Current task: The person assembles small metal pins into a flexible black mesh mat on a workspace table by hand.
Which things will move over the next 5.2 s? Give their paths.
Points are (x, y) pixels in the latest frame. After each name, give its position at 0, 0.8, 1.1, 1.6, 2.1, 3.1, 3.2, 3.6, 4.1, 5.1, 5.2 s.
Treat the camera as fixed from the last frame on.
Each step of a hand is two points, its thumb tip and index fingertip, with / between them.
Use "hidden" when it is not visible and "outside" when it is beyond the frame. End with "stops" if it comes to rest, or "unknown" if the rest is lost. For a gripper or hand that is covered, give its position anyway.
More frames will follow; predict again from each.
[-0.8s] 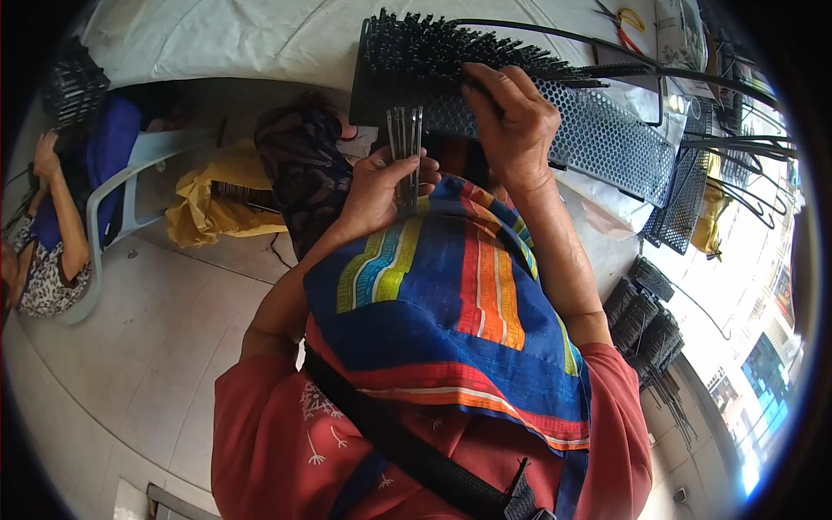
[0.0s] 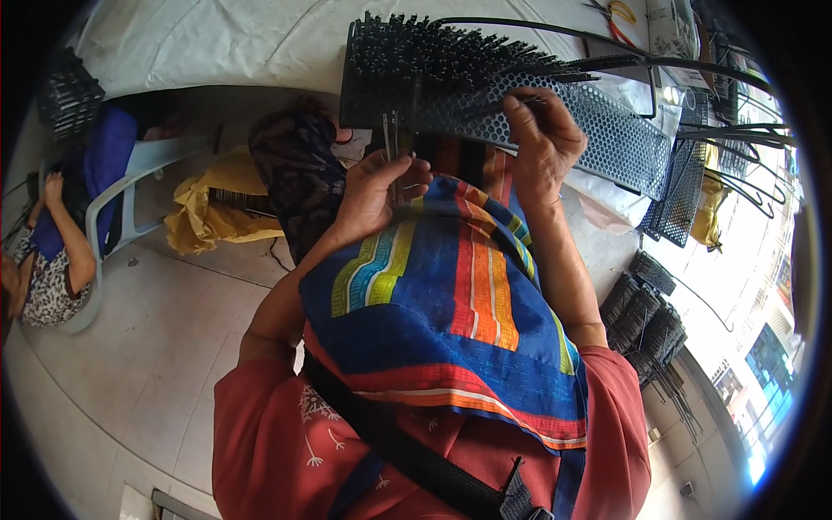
bunch of thin metal pins: (395, 143) (396, 145) (394, 144) (395, 144) (415, 155) (361, 144) (356, 146) (370, 133) (360, 143) stops
thin metal pin: (501, 105) (506, 93) (484, 92) hidden hidden hidden hidden hidden hidden hidden hidden
thin metal pin: hidden (421, 124) (420, 122) (427, 124) (441, 154) (389, 89) (381, 91) (392, 90) (366, 107) (357, 88) (356, 84)
left hand: (405, 157)/(413, 154) (406, 171)/(412, 168) (406, 168)/(411, 166) (409, 168)/(415, 166) (424, 172)/(435, 175) (371, 159)/(384, 160) (365, 161)/(379, 160) (380, 153)/(393, 154) (372, 161)/(383, 156) stops
right hand: (500, 102)/(505, 98) (497, 97)/(507, 88) (484, 99)/(494, 87) (487, 108)/(488, 81) (441, 137)/(442, 135) (421, 92)/(419, 81) (406, 97)/(404, 84) (423, 98)/(415, 84) (389, 135)/(380, 119) (377, 91)/(371, 78) (370, 87)/(366, 74)

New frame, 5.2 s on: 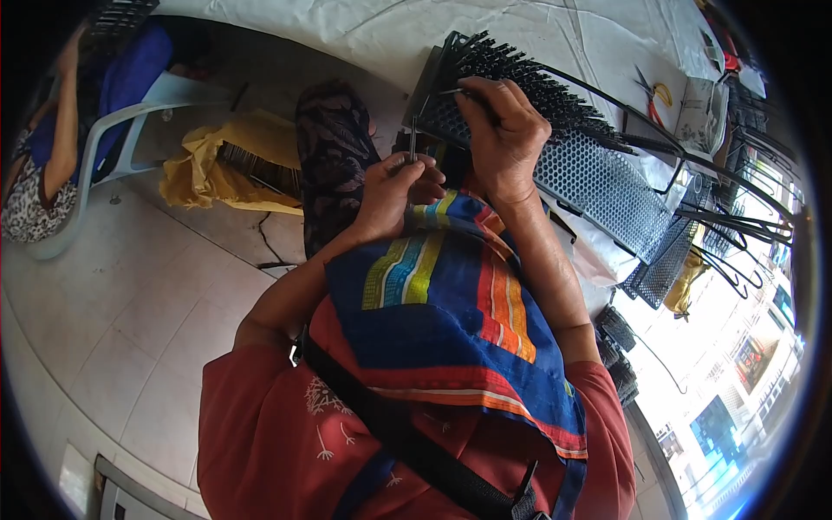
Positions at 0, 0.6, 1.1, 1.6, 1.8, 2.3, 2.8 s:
bunch of thin metal pins: (413, 144) (409, 141) (413, 143) (489, 111) (490, 100) (486, 97) hidden
left hand: (419, 164)/(430, 164) (405, 147)/(431, 148) (416, 145)/(444, 152) (399, 167)/(413, 167) (398, 167)/(410, 167) (395, 171)/(407, 169) (393, 166)/(402, 163)
right hand: (463, 99)/(465, 86) (437, 199)/(421, 183) (430, 204)/(415, 190) (501, 111)/(515, 95) (505, 101)/(519, 90) (489, 100)/(497, 88) (486, 137)/(495, 115)

